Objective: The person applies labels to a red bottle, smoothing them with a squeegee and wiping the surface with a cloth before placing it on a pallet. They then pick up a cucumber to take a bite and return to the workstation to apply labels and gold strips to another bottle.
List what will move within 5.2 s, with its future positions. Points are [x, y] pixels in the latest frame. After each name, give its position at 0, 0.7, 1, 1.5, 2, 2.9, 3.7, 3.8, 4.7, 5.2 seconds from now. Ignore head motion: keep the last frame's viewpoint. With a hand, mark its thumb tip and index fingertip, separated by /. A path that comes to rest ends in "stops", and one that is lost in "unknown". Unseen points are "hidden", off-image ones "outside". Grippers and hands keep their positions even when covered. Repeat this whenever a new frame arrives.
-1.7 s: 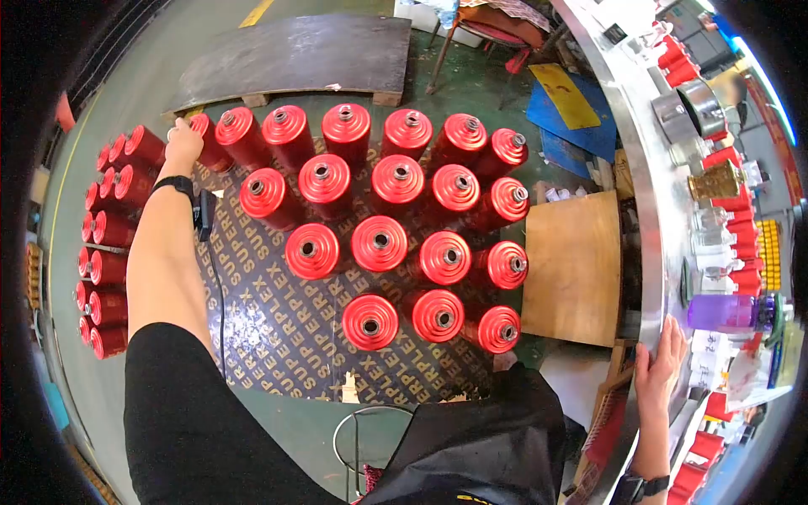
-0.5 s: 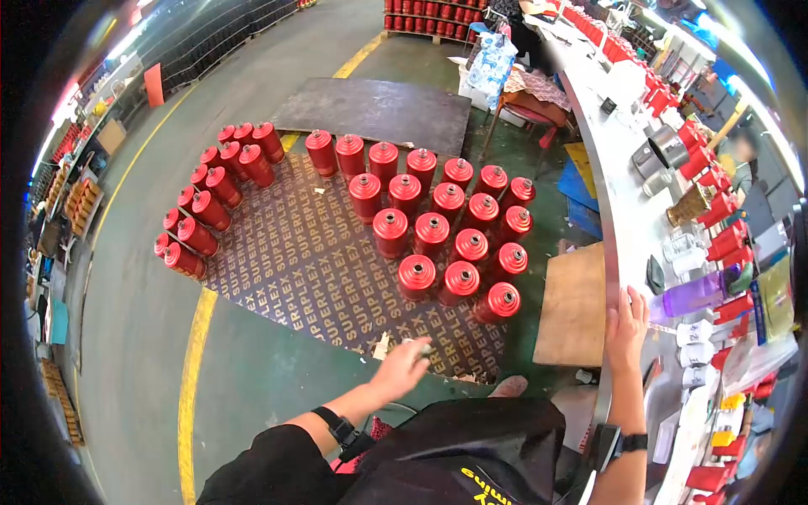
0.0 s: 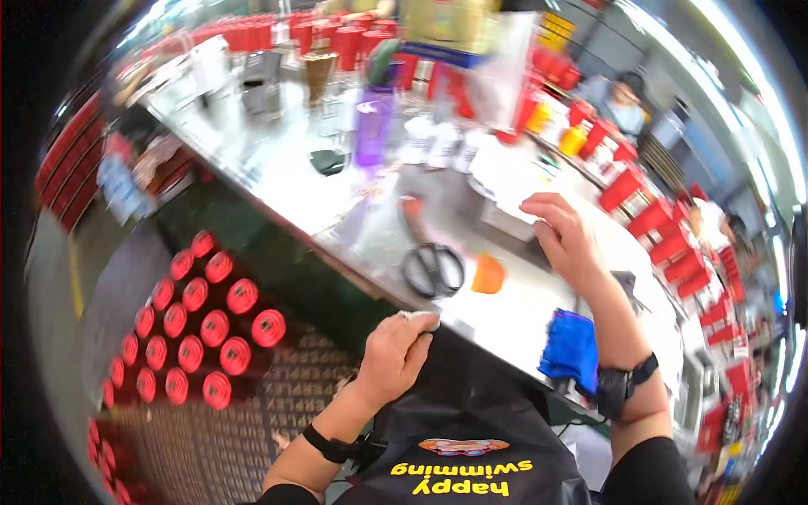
red bottle: hidden [549, 139] [570, 150] [636, 286] [608, 332] [613, 329] [615, 319] [617, 323] [612, 330] [608, 329]
left hand: [425, 337]/[433, 319] [479, 309]/[489, 300] [482, 309]/[490, 299] [622, 321]/[614, 255] [640, 308]/[635, 315] [599, 374]/[605, 316] [599, 368]/[598, 323] [599, 367]/[598, 324] [597, 371]/[602, 328] [587, 368]/[593, 328]
right hand: [544, 229]/[529, 212] [563, 116]/[565, 111] [580, 125]/[587, 127] [682, 233]/[677, 237] [642, 310]/[633, 300] [653, 343]/[651, 332] [617, 362]/[622, 344] [619, 367]/[627, 345] [611, 371]/[612, 351] [671, 367]/[667, 362]

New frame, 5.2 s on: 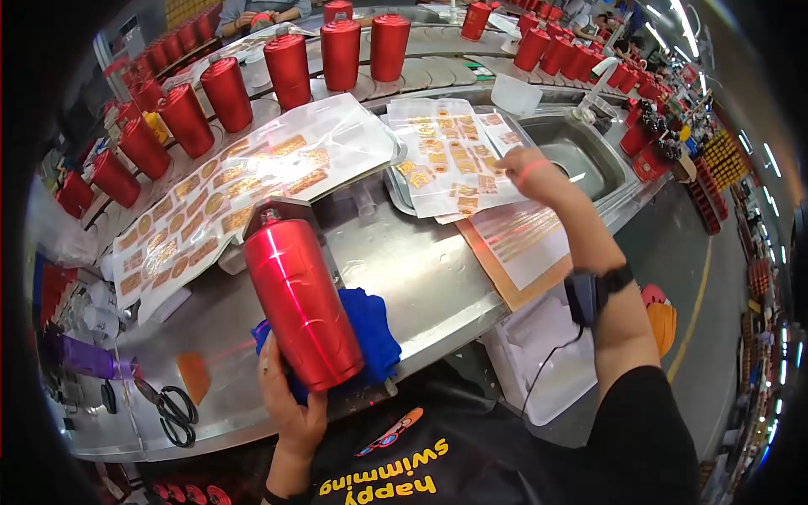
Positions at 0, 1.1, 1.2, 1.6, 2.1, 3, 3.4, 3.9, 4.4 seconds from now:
gold character decal: hidden [464, 197] [464, 197] [456, 195] [362, 270] [392, 113] [307, 264] [293, 282] [293, 284]
left hand: [318, 379]/[272, 338] [322, 385]/[267, 345] [320, 384]/[268, 343] [305, 386]/[271, 345] [354, 289]/[347, 273] [293, 342]/[252, 291] [282, 339]/[261, 287] [293, 304]/[249, 263] [286, 307]/[249, 259]
right hand: [509, 171]/[498, 169] [479, 215]/[475, 206] [478, 211]/[476, 206] [464, 195]/[463, 202] [383, 278]/[375, 249] [405, 122]/[412, 117] [306, 229]/[312, 215] [278, 249]/[289, 231] [277, 252]/[288, 234]

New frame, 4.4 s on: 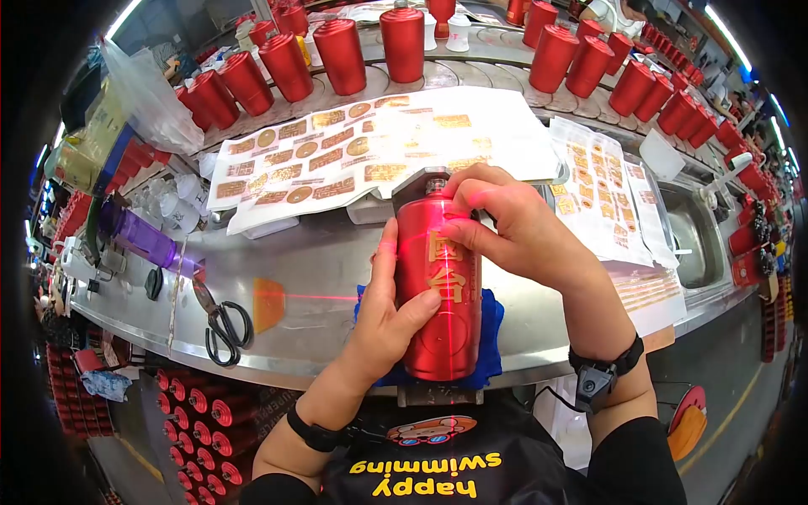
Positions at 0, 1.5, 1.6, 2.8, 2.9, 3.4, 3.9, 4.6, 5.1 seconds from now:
green squeegee: hidden [478, 215] [478, 213] [495, 264] [494, 262] [492, 257] [491, 255] [523, 249] [456, 170]
left hand: [440, 291]/[401, 221] [431, 276]/[404, 220] [436, 276]/[404, 219] [449, 270]/[404, 211] [444, 264]/[400, 212] [444, 241]/[405, 203] [434, 222]/[413, 197] [443, 244]/[459, 193] [423, 261]/[374, 194]
right hand: [448, 231]/[465, 217] [442, 228]/[460, 213] [442, 227]/[462, 213] [469, 263]/[462, 220] [471, 260]/[461, 221] [461, 252]/[457, 217] [461, 248]/[454, 216] [517, 240]/[531, 216] [451, 181]/[451, 160]

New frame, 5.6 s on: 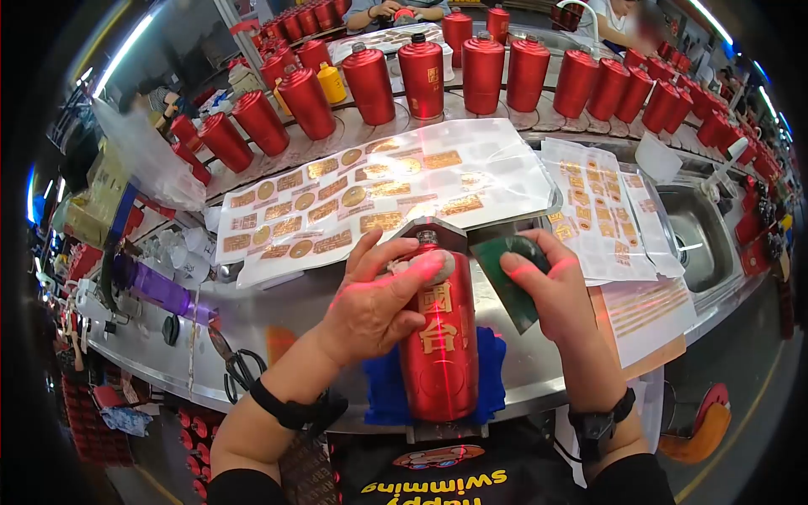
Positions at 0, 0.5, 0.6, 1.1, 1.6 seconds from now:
green squeegee: [509, 278] [521, 290] [510, 287] [490, 262] [481, 243]
left hand: [432, 322]/[438, 258] [402, 250]/[410, 218] [399, 249]/[403, 212] [416, 270]/[414, 253] [418, 275]/[413, 253]
right hand: [505, 256]/[505, 245] [516, 274]/[515, 261] [499, 274]/[498, 258] [482, 248]/[480, 225] [490, 271]/[452, 253]

